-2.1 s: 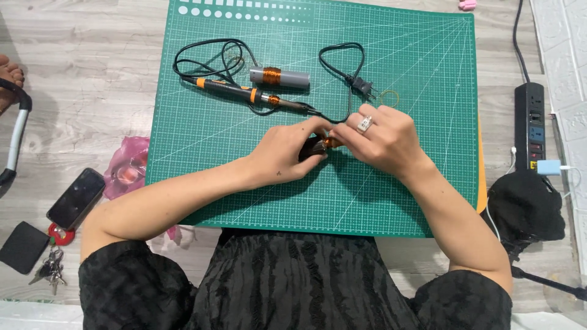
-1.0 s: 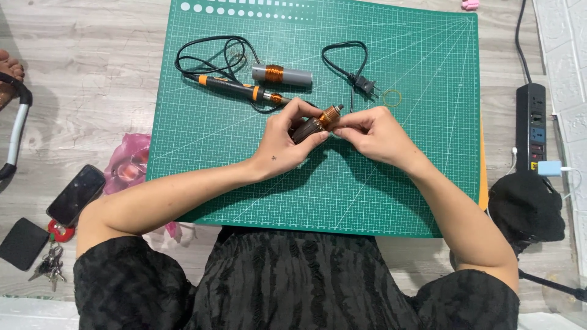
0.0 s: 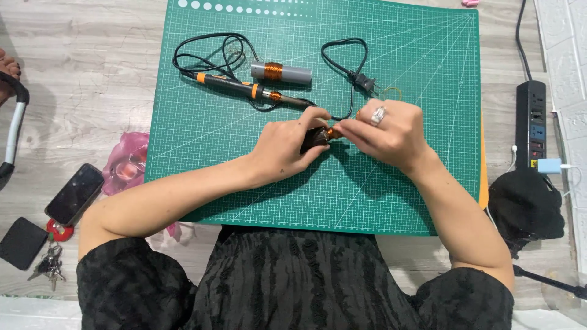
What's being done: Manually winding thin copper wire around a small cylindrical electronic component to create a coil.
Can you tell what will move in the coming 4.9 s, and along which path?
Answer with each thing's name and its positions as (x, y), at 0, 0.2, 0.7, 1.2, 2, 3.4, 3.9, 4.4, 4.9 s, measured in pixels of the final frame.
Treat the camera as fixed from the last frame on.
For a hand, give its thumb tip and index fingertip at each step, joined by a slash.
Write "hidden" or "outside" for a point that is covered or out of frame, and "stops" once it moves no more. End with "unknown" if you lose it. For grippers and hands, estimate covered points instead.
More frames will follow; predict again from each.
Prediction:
brown cylindrical tool with copper winding: (320, 136) (322, 133) (316, 120) (330, 150) (323, 131) (311, 111) (326, 144) (325, 146) (319, 127)
small bundle of copper wire: hidden hidden hidden hidden hidden hidden (354, 99) (352, 109) (349, 119)
left hand: (324, 144)/(326, 117) (325, 144)/(326, 124) (323, 127)/(320, 111) (332, 159)/(336, 144) (327, 141)/(326, 121) (317, 117)/(316, 102) (332, 155)/(334, 136) (331, 156)/(333, 135) (327, 135)/(326, 117)
right hand: (335, 122)/(348, 126) (333, 131)/(344, 133) (342, 126)/(337, 130) (341, 118)/(345, 117) (338, 125)/(344, 129) (351, 112)/(333, 110) (340, 117)/(341, 119) (336, 130)/(344, 133) (333, 124)/(341, 127)

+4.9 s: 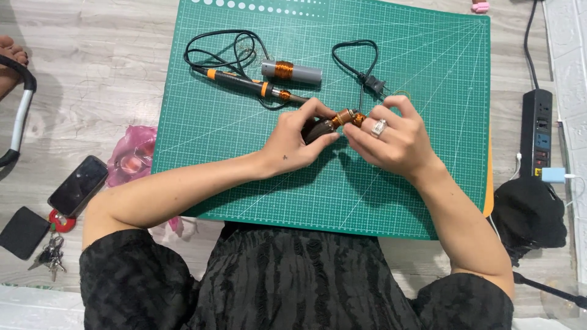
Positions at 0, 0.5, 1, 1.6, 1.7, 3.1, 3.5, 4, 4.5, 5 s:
brown cylindrical tool with copper winding: (327, 126) (325, 118) (335, 137) (329, 151) (330, 150) (327, 127) (333, 154) (331, 141) (328, 135) (326, 109)
small bundle of copper wire: (359, 119) hidden hidden hidden hidden hidden hidden hidden hidden (378, 136)
left hand: (335, 135)/(334, 117) (334, 125)/(331, 107) (342, 150)/(344, 129) (339, 164)/(339, 142) (339, 161)/(338, 144) (336, 141)/(331, 118) (325, 157)/(338, 150) (327, 150)/(337, 122) (335, 144)/(339, 125) (330, 118)/(332, 100)
right hand: (342, 124)/(349, 127) (352, 122)/(344, 121) (349, 126)/(349, 126) (342, 137)/(354, 138) (342, 137)/(355, 143) (349, 130)/(344, 131) (346, 122)/(349, 122) (344, 123)/(351, 126) (345, 124)/(349, 129) (351, 120)/(343, 121)

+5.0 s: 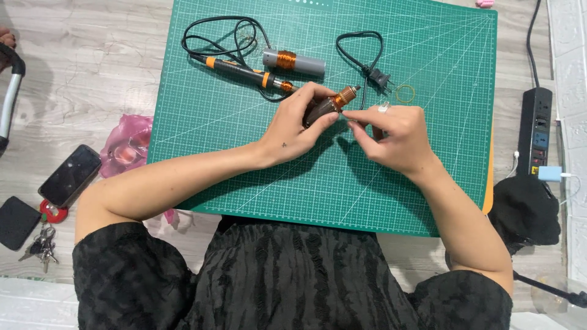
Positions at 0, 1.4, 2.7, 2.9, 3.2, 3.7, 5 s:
brown cylindrical tool with copper winding: (329, 105) (327, 106) (340, 138) (340, 138) (334, 132) (329, 110) (334, 130)
left hand: (333, 115)/(335, 97) (329, 113)/(332, 96) (340, 149)/(348, 117) (340, 148)/(350, 117) (339, 142)/(347, 122) (334, 118)/(337, 99) (338, 139)/(343, 122)
right hand: (355, 118)/(346, 118) (363, 132)/(350, 136) (362, 105)/(356, 103) (362, 109)/(361, 110) (361, 120)/(357, 122) (354, 119)/(351, 124) (349, 128)/(359, 131)

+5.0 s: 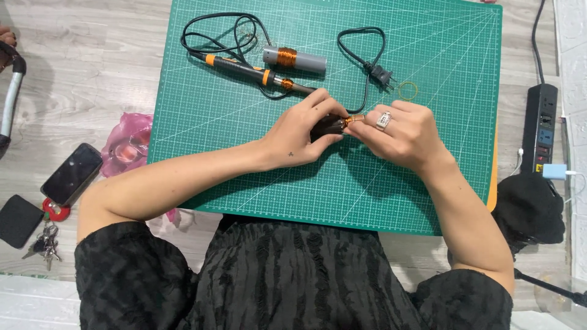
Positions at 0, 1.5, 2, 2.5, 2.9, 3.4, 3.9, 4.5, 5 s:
brown cylindrical tool with copper winding: (336, 125) (343, 139) (339, 137) (331, 106) (328, 102) (341, 130) (335, 126) (334, 107) (329, 102)
small bundle of copper wire: hidden (396, 116) (385, 133) (385, 127) (385, 122) (385, 117) (373, 123) (356, 132) (365, 113)
left hand: (340, 135)/(345, 117) (341, 148)/(353, 117) (338, 145)/(350, 124) (336, 116)/(337, 95) (335, 111)/(334, 91) (344, 140)/(352, 123) (335, 129)/(347, 107) (336, 117)/(338, 97) (333, 111)/(336, 92)
right hand: (351, 123)/(361, 126) (363, 110)/(363, 109) (356, 117)/(353, 117) (351, 119)/(347, 121) (356, 118)/(350, 124) (356, 120)/(352, 116) (353, 113)/(357, 118) (345, 123)/(340, 123) (354, 112)/(354, 108)

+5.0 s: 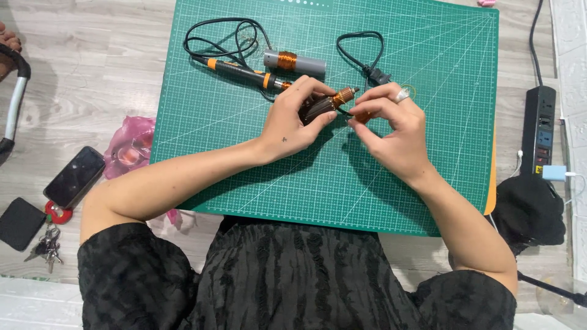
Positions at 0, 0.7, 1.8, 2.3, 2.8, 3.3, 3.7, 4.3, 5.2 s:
brown cylindrical tool with copper winding: (328, 105) (332, 109) (323, 95) (322, 94) (327, 104) (328, 104) (331, 110) (341, 140) (329, 111)
small bundle of copper wire: (363, 116) (367, 108) (379, 116) (375, 110) (376, 122) (377, 137) (381, 126) hidden hidden
left hand: (332, 114)/(335, 95) (334, 119)/(337, 100) (330, 102)/(328, 85) (329, 100)/(327, 83) (331, 113)/(332, 96) (333, 112)/(333, 93) (339, 120)/(341, 99) (339, 150)/(352, 118) (335, 119)/(335, 101)
right hand: (352, 114)/(352, 110) (357, 106)/(369, 95) (384, 122)/(369, 104) (377, 114)/(374, 106) (353, 116)/(347, 112) (359, 118)/(338, 116) (365, 115)/(347, 119) (356, 110)/(358, 113) (356, 122)/(351, 124)

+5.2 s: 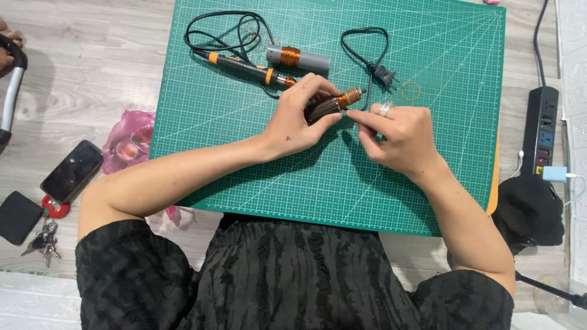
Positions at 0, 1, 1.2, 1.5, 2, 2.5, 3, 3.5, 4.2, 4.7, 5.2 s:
brown cylindrical tool with copper winding: (334, 105) (336, 109) (337, 111) (337, 107) (342, 119) (336, 123) (334, 108) (335, 108) (343, 135) (334, 125) (332, 106)
left hand: (340, 114)/(340, 95) (340, 119)/(344, 101) (340, 119)/(346, 102) (340, 115)/(344, 97) (344, 127)/(353, 109) (342, 134)/(352, 110) (341, 116)/(345, 97) (340, 116)/(344, 97) (340, 144)/(355, 115) (339, 132)/(348, 118) (338, 114)/(340, 95)
right hand: (361, 116)/(356, 119) (374, 121)/(356, 121) (374, 122)/(356, 122) (369, 122)/(352, 121) (371, 121)/(360, 115) (357, 113)/(359, 117) (358, 118)/(351, 121) (363, 119)/(353, 120) (361, 117)/(358, 115) (353, 118)/(356, 124) (358, 120)/(346, 119)

